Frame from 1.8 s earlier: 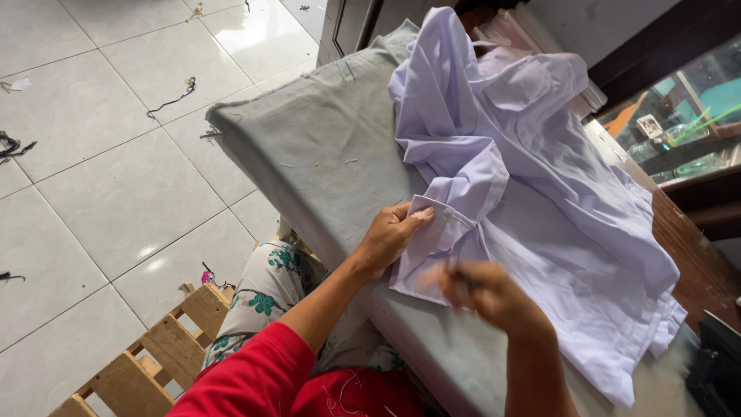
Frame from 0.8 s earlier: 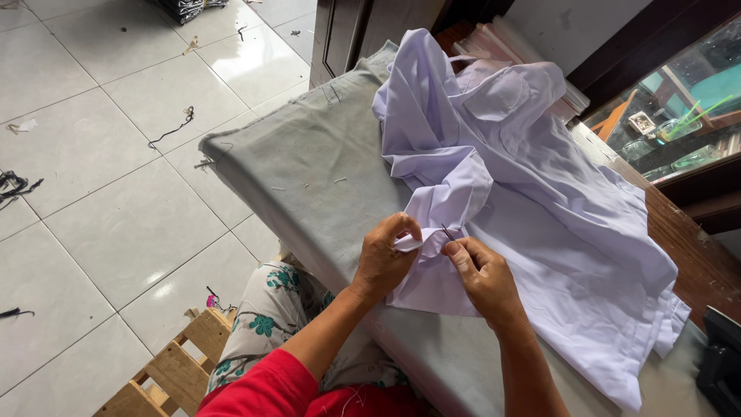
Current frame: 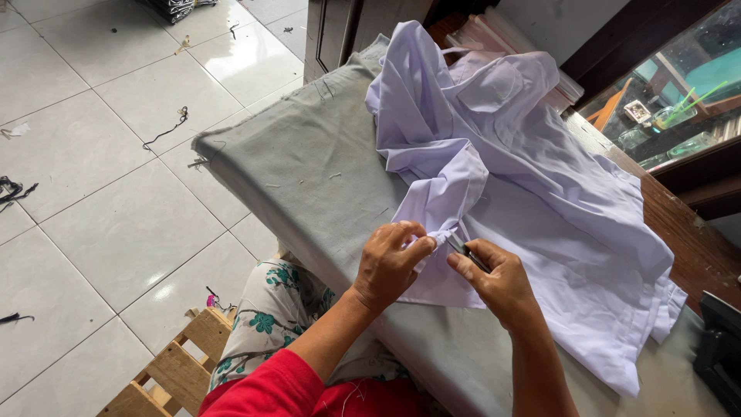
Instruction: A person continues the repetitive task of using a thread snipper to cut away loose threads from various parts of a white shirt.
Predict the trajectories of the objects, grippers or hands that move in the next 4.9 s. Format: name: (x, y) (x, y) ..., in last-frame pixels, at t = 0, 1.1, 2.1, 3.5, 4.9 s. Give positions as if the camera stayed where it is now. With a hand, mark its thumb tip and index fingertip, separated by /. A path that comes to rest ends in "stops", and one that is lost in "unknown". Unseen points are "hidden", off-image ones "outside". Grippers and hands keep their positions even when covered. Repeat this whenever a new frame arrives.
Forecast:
black thread snipper: (465, 250) (462, 255) (440, 233) (455, 229) (465, 206)
left hand: (427, 241)/(427, 249) (426, 242)/(425, 248) (409, 210)/(409, 231) (400, 208)/(408, 220) (434, 204)/(428, 216)
right hand: (451, 256)/(453, 259) (450, 257)/(450, 264) (430, 234)/(433, 233) (436, 228)/(438, 235) (459, 208)/(453, 209)

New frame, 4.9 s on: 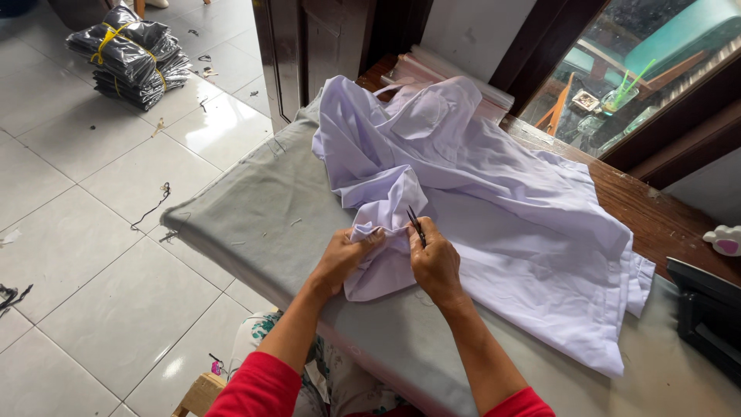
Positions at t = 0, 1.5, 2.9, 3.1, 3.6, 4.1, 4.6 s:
black thread snipper: (417, 227) (400, 243) (407, 241) (395, 244) (391, 290) (394, 246) (391, 244)
left hand: (386, 232)/(383, 243) (367, 224)/(370, 235) (371, 228)/(370, 243) (374, 228)/(374, 243) (372, 226)/(375, 239) stops
right hand: (412, 231)/(408, 233) (392, 245)/(400, 240) (395, 248)/(400, 243) (375, 245)/(378, 233) (374, 311)/(371, 289) (387, 250)/(393, 240) (386, 247)/(391, 239)

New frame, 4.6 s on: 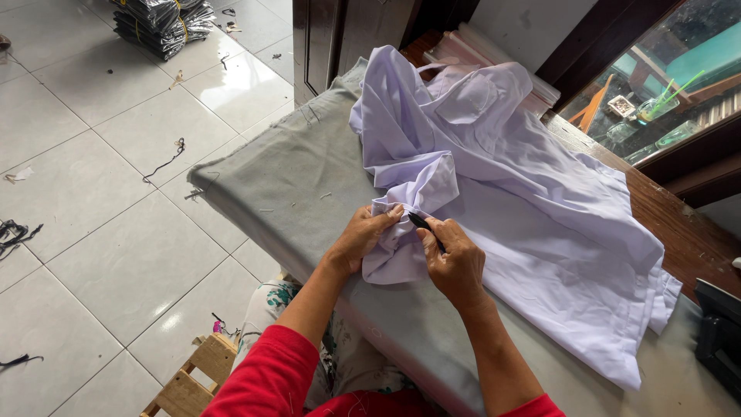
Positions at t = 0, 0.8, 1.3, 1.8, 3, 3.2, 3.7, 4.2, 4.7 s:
white shirt: (490, 193) (488, 191) (494, 198) (500, 203) (505, 203) (506, 205) (499, 197) stops
black thread snipper: (425, 228) (382, 306) (434, 287) (487, 205) (458, 210) (473, 215) (479, 265) (419, 250) (429, 254)
left hand: (402, 207)/(405, 218) (403, 203)/(407, 208) (405, 211)/(407, 216) (413, 223)/(416, 218) (429, 232)/(428, 210) (418, 239)/(424, 223) (420, 234)/(420, 221) (359, 209)/(356, 176) (376, 292)/(385, 298)
right hand: (420, 230)/(425, 223) (369, 312)/(363, 297) (409, 281)/(398, 291) (471, 205)/(465, 202) (438, 223)/(439, 231) (448, 226)/(445, 226) (450, 275)/(448, 264) (394, 259)/(400, 261) (403, 262)/(413, 267)

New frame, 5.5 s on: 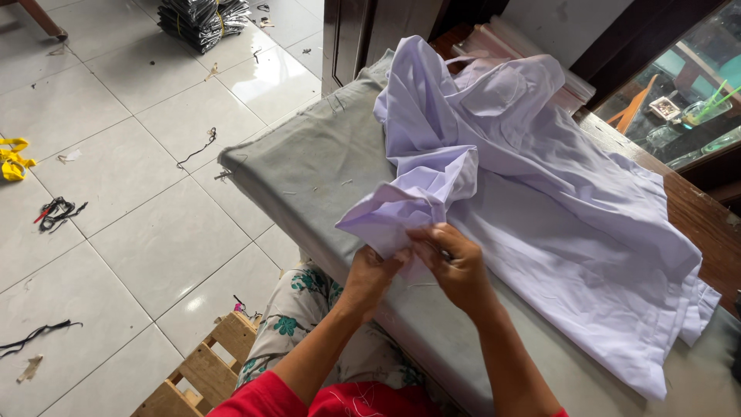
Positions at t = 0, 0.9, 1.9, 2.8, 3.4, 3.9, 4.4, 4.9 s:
black thread snipper: (442, 250) (457, 253) (474, 265) (463, 271) (473, 270) (465, 279) stops
left hand: (409, 252)/(407, 242) (397, 227)/(402, 231) (416, 240)/(409, 233) (430, 267)/(424, 261) (424, 275)/(397, 278) (424, 280)/(418, 289) stops
right hand: (412, 246)/(410, 239) (430, 252)/(448, 231) (447, 265)/(441, 268) (444, 268)/(443, 283) (469, 276)/(473, 262) (459, 283)/(462, 271) stops

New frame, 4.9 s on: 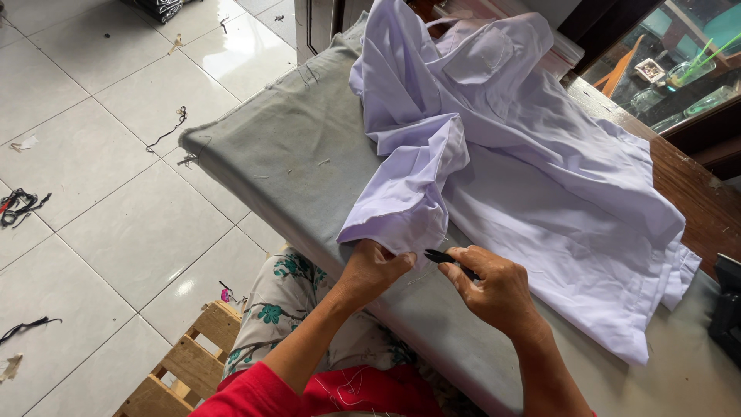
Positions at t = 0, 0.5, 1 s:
black thread snipper: (447, 259) (458, 256) (450, 283)
left hand: (409, 260)/(405, 269) (412, 256)/(409, 262) (409, 247)/(384, 258)
right hand: (441, 264)/(444, 256) (436, 268)/(438, 244) (435, 306)/(431, 277)

